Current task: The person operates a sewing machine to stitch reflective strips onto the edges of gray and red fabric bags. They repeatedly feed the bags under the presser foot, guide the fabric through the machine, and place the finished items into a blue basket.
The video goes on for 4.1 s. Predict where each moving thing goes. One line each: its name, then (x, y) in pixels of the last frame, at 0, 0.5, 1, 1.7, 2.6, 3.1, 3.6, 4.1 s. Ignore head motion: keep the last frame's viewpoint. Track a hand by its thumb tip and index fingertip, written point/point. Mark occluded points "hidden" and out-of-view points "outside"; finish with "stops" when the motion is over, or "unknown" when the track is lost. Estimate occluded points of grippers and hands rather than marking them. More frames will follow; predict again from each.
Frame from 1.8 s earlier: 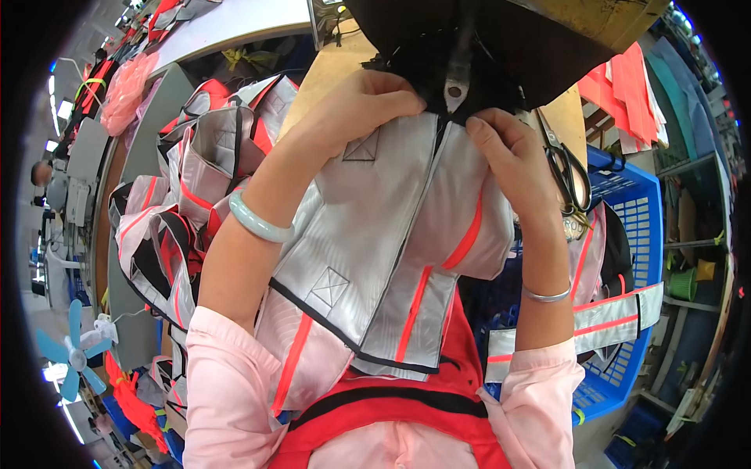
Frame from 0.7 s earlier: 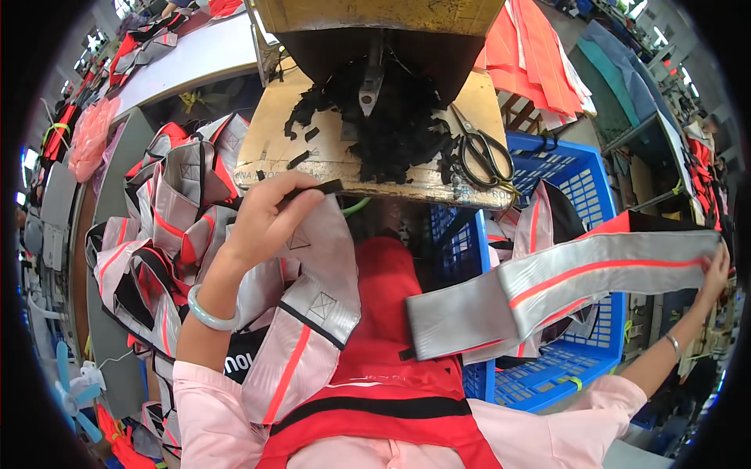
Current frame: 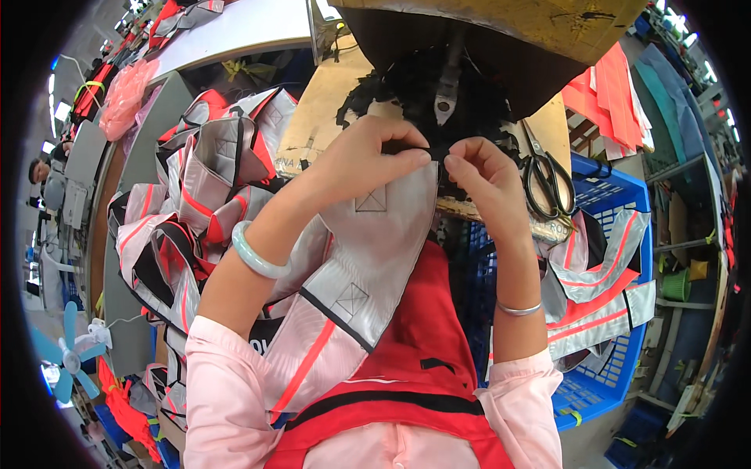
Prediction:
gray and red fabric bag piece with black logo panel: (350, 287) (354, 271) (360, 264) (372, 323) (370, 341) (375, 299) (378, 288) (363, 298)
left hand: (422, 160)/(418, 155) (425, 137)/(420, 133) (425, 129)/(422, 125) (355, 282)/(361, 263) (374, 298)/(376, 289) (405, 161)/(405, 159) (397, 126)/(397, 123) (392, 158)/(393, 155)
right hand: (449, 160)/(449, 160) (451, 137)/(444, 140) (452, 131)/(445, 132) (408, 312)/(401, 292) (427, 299)/(426, 288) (460, 171)/(453, 171) (450, 137)/(444, 139) (470, 204)/(468, 211)

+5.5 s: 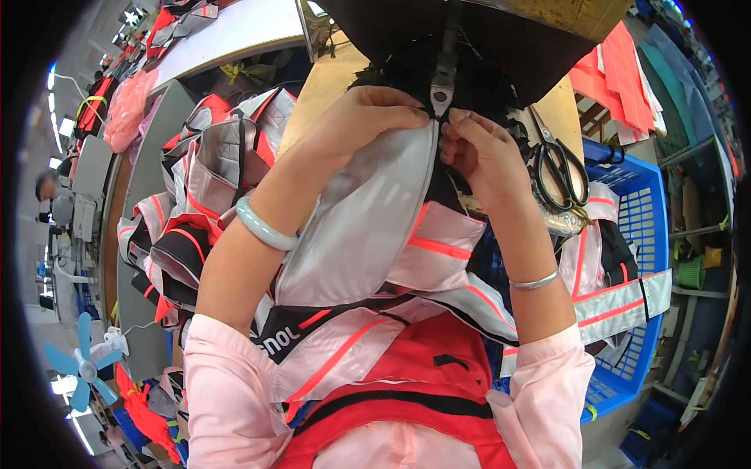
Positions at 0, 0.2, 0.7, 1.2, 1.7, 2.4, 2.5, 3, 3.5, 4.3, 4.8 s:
gray and red fabric bag piece with black logo panel: (370, 287) (364, 283) (364, 308) (356, 346) (370, 312) (384, 264) (383, 265) (372, 296) (384, 290) (388, 271) (388, 270)
left hand: (421, 119)/(422, 112) (420, 117)/(422, 111) (418, 238)/(424, 215) (443, 284)/(444, 255) (404, 220)/(402, 209) (416, 122)/(417, 121) (418, 117)/(420, 115) (408, 161)/(414, 150) (426, 166)/(424, 157) (428, 131)/(426, 123) (421, 115)/(418, 108)
right hand: (455, 112)/(447, 121) (470, 111)/(459, 121) (427, 266)/(421, 244) (417, 292)/(453, 247) (447, 243)/(459, 224) (455, 151)/(459, 148) (458, 145)/(460, 144) (481, 305)/(464, 284) (456, 157)/(455, 160) (452, 125)/(450, 129) (473, 117)/(465, 118)

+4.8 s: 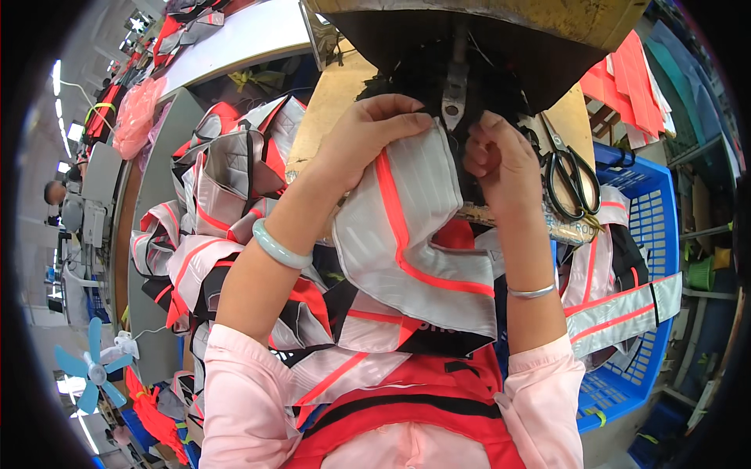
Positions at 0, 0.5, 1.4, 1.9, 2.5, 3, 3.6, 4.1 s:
gray and red fabric bag piece with black logo panel: (399, 281) (400, 332) (412, 356) (397, 294) (404, 268) (397, 283) (440, 330) (430, 305)
gray and red fabric bag piece: hidden hidden hidden hidden hidden hidden (240, 294) (219, 255)
left hand: (430, 125)/(428, 117) (403, 269)/(415, 250) (414, 304)/(425, 285) (413, 181)/(419, 159) (415, 154)/(422, 138) (404, 203)/(422, 184) (398, 297)/(412, 279) (427, 235)/(426, 216)
right hand: (483, 125)/(475, 127) (457, 305)/(448, 279) (473, 302)/(467, 283) (472, 179)/(469, 176) (466, 143)/(462, 143) (510, 242)/(484, 222) (516, 296)/(515, 273) (483, 234)/(479, 222)

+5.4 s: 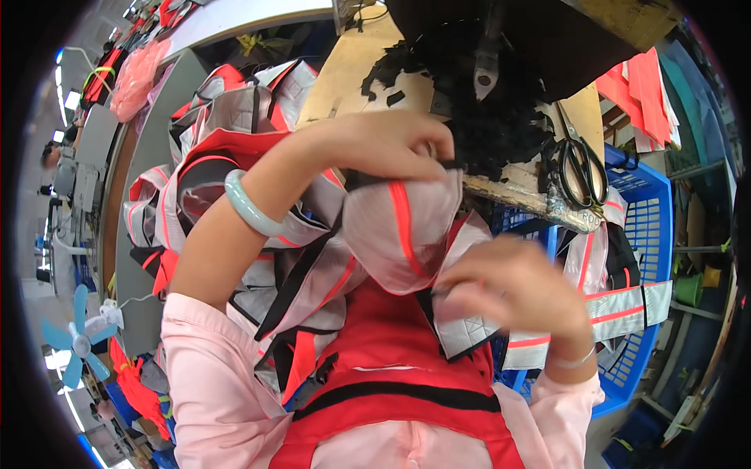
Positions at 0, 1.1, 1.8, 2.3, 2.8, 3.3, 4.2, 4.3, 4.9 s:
gray and red fabric bag piece with black logo panel: (417, 252) (465, 286) (510, 213) (509, 208) (508, 274) (595, 308) (603, 307) stops
gray and red fabric bag piece: (241, 193) (323, 339) (356, 199) (358, 187) (344, 215) (323, 257) (406, 270) (408, 241) (412, 210)
left hand: (441, 179)/(438, 162) (413, 327)/(407, 290) (433, 102)/(425, 111) (435, 82)/(430, 93) (395, 151)/(388, 151) (472, 296)/(467, 282) (431, 202)/(430, 184) (433, 165)/(430, 152) (443, 117)/(432, 103)
right hand: (459, 302)/(454, 277) (501, 311)/(509, 306) (508, 136)/(513, 142) (511, 118)/(512, 129) (572, 297)/(583, 287) unknown

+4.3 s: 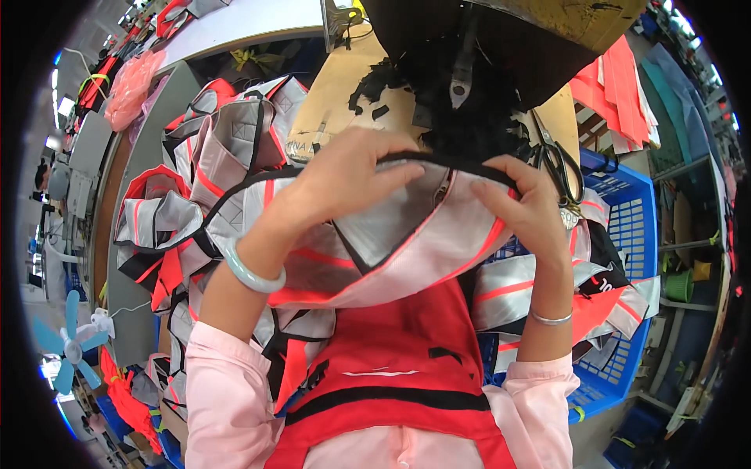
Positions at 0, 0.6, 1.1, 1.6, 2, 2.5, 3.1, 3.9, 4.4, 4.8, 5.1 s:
gray and red fabric bag piece: (393, 240) (396, 215) (397, 221) (369, 293) (374, 309) (404, 241) (407, 210) (398, 245) (396, 302) (411, 304) (435, 267)
gray and red fabric bag piece: hidden hidden hidden hidden hidden (159, 222) (159, 222) (159, 222) (159, 222) (202, 266) (194, 224)
left hand: (414, 172)/(411, 160) (424, 128)/(414, 116) (405, 121)/(399, 109) (420, 245)/(413, 235) (381, 360)/(366, 342) (410, 164)/(379, 152) (415, 124)/(401, 119) (408, 161)/(395, 154) (484, 252)/(471, 261) (374, 303)/(387, 280) (406, 203)/(413, 185)
right hand: (478, 190)/(481, 175) (479, 138)/(478, 133) (495, 165)/(497, 151) (400, 274)/(405, 267) (447, 322)/(458, 313) (482, 164)/(486, 169) (478, 115)/(486, 134) (484, 256)/(488, 248) (415, 300)/(413, 264) (467, 302)/(473, 299) (496, 215)/(499, 203)

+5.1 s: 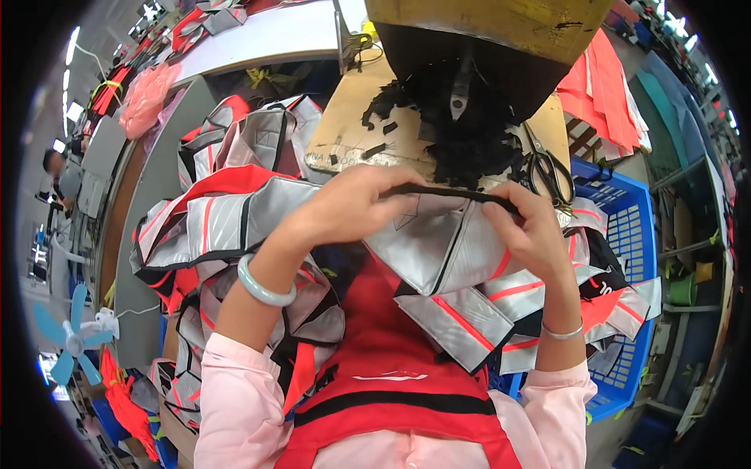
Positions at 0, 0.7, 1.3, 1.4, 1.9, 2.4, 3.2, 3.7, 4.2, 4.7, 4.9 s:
gray and red fabric bag piece: (440, 258) (427, 215) (425, 206) (421, 211) (429, 311) (450, 314) (468, 242) (471, 228) (467, 281) (593, 292) (570, 284)
gray and red fabric bag piece: (217, 223) (196, 216) (189, 212) (185, 217) (247, 236) (274, 245) (357, 215) (361, 205) (357, 253) (340, 276) (347, 269)
left hand: (414, 202)/(420, 187) (404, 138)/(399, 131) (403, 119)/(402, 113) (396, 119)/(394, 117) (446, 264)/(448, 246) (377, 282)/(393, 259) (398, 140)/(393, 151) (391, 115)/(395, 120) (384, 209)/(377, 208) (445, 315)/(439, 300) (489, 296)/(488, 280)
right hand: (491, 211)/(494, 202) (470, 149)/(469, 146) (470, 129)/(466, 125) (481, 128)/(480, 126) (426, 273)/(436, 193) (472, 283)/(480, 265) (478, 163)/(479, 168) (474, 136)/(475, 143) (504, 264)/(503, 261) (729, 297)/(734, 286) (506, 285)/(530, 238)

